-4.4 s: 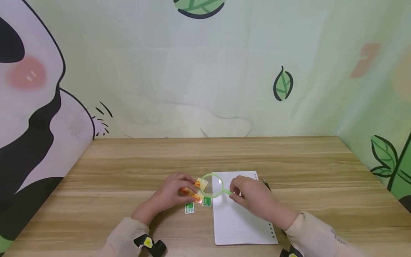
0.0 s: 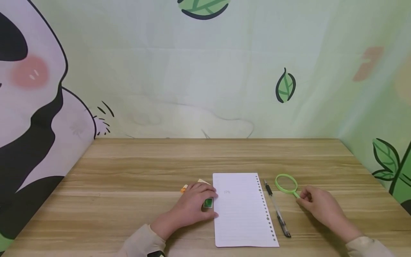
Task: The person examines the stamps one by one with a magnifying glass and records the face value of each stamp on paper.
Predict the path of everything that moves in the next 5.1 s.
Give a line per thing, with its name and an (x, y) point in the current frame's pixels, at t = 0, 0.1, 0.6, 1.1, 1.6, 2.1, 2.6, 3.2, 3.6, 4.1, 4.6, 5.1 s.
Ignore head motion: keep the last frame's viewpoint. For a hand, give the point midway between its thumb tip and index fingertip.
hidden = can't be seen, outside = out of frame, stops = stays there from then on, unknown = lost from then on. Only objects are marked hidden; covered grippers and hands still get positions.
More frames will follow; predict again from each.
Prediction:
black and clear pen: (277, 208) (277, 208) (277, 208) (277, 208) (277, 208) (277, 209) (278, 207) (266, 192) (260, 188) (267, 178) (272, 177) (268, 178)
right hand: (289, 195) (290, 195) (284, 184) (268, 189) (262, 190) (262, 191) (263, 188) (259, 178) (253, 178) (249, 174) (247, 169) (242, 172)

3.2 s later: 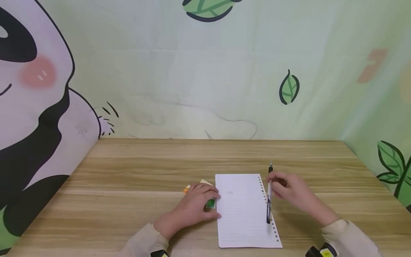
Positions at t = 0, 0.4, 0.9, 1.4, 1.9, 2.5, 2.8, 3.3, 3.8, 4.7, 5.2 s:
black and clear pen: (270, 193) (263, 189) (271, 179) (276, 178) (271, 179) (265, 183) (262, 189) (266, 187) stops
right hand: (262, 179) (256, 179) (252, 175) (250, 170) (245, 173) (238, 177) (235, 180) (237, 184) stops

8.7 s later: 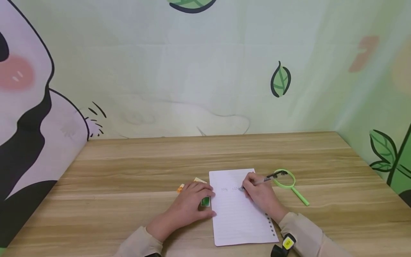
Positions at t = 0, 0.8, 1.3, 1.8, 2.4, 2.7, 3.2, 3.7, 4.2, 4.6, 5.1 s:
black and clear pen: (263, 180) (265, 179) (266, 179) (265, 178) (267, 176) (270, 177) (274, 186) (262, 188) (264, 186) (267, 188) (272, 188)
right hand: (239, 180) (241, 178) (240, 175) (239, 173) (239, 172) (241, 173) (247, 174) (254, 171) (259, 166) (259, 164) (259, 161)

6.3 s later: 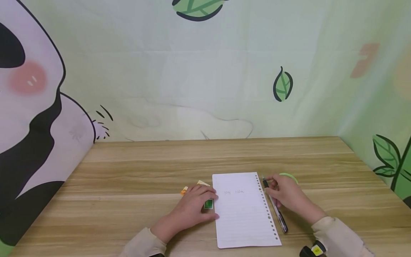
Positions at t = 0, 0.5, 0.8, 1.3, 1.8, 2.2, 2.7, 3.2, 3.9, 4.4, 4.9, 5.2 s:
green magnifying glass: (291, 178) (291, 178) (291, 178) (291, 178) (291, 178) (291, 178) (298, 195) (295, 196) (281, 176) (261, 168) (234, 171) (220, 179)
left hand: (214, 201) (214, 201) (214, 201) (209, 193) (201, 190) (193, 186) (191, 188) stops
right hand: (258, 180) (257, 183) (257, 182) (268, 174) (284, 178) (292, 188) (292, 194) (294, 193) (284, 177) (266, 170) (241, 173) (229, 180)

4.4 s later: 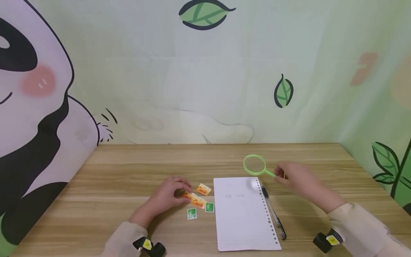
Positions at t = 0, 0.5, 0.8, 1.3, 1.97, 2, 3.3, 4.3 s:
green magnifying glass: (265, 171) (239, 173) (225, 180) (207, 193) (202, 197) (202, 197) (210, 187) (242, 171)
left hand: (191, 192) (190, 192) (191, 192) (189, 192) (188, 190) (188, 190) (191, 189) (210, 195)
right hand: (266, 175) (243, 178) (230, 184) (216, 192) (213, 196) (213, 196) (220, 189) (246, 179)

